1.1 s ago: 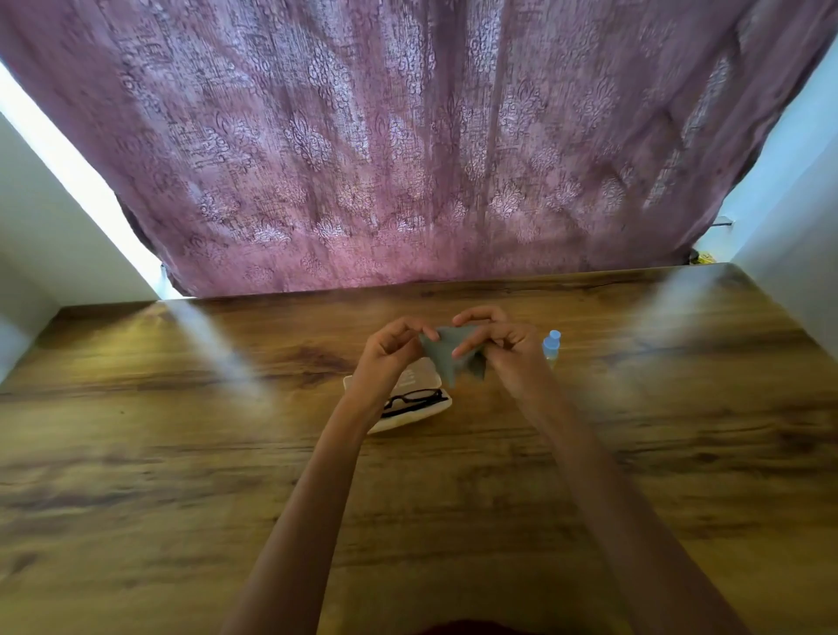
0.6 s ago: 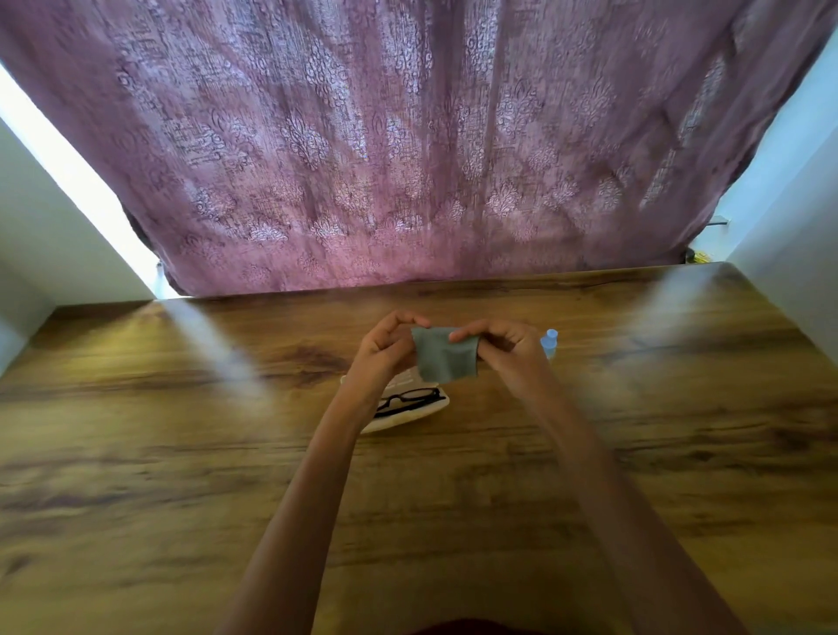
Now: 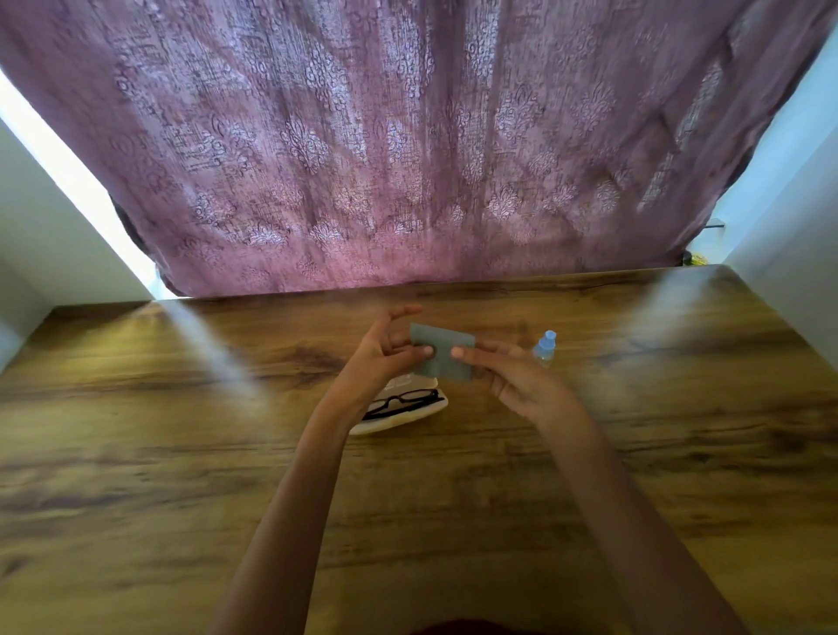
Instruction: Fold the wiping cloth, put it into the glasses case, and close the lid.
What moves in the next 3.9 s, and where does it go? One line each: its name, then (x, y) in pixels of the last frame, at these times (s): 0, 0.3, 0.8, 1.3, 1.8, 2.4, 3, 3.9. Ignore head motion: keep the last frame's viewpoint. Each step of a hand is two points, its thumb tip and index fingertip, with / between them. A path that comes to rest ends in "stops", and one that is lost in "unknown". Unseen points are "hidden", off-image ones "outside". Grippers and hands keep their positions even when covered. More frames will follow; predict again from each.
grey-green wiping cloth: (443, 351) (441, 352) (428, 351) (430, 358) (417, 371) (430, 380) (419, 393) (419, 411)
translucent plastic glasses case: (399, 402) (399, 402) (399, 402) (399, 402) (399, 402) (392, 394) (410, 405) (416, 406)
left hand: (432, 355)/(424, 313) (427, 352)/(421, 309) (407, 336)/(427, 339) (419, 352)/(426, 345) (404, 368)/(406, 362) (348, 380)/(328, 381) (367, 382)/(368, 380) (368, 385)/(368, 387)
right hand: (455, 356)/(450, 341) (452, 357)/(451, 338) (448, 352)/(435, 344) (444, 341)/(439, 344) (426, 366)/(426, 361) (432, 373)/(431, 371) (421, 383)/(420, 382) (449, 368)/(470, 369)

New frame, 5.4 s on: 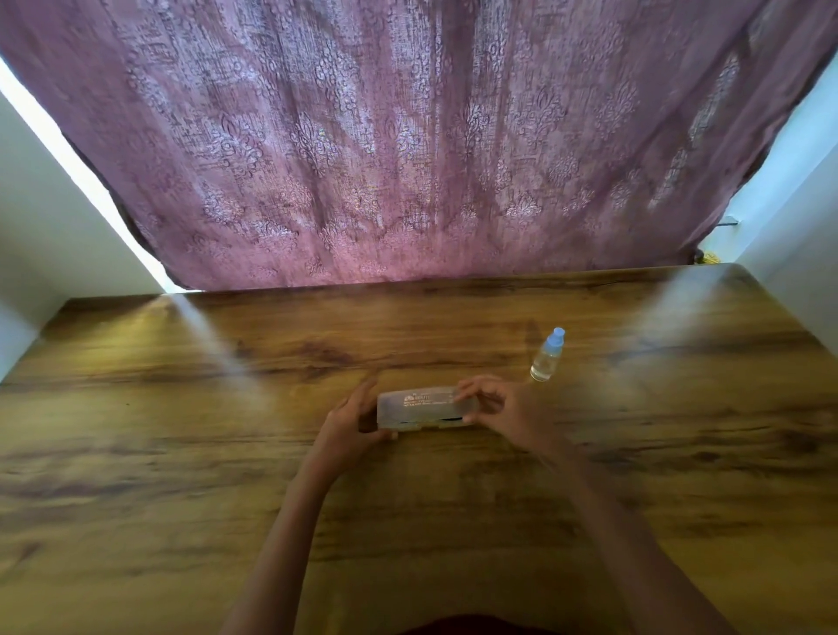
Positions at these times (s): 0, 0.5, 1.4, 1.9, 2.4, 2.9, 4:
translucent plastic glasses case: (424, 408) (424, 407) (427, 398) (428, 396) (442, 351) stops
left hand: (395, 434)/(373, 373) (400, 397)/(386, 408) (400, 396)/(395, 401) (402, 394)/(390, 402) (421, 372)/(401, 342) (419, 370)/(396, 346) (419, 376)/(403, 340)
right hand: (465, 421)/(457, 399) (466, 426)/(465, 421) (456, 400)/(468, 385) (460, 398)/(470, 383) (469, 367)/(481, 338) (464, 364)/(481, 337) (532, 364)/(556, 343)

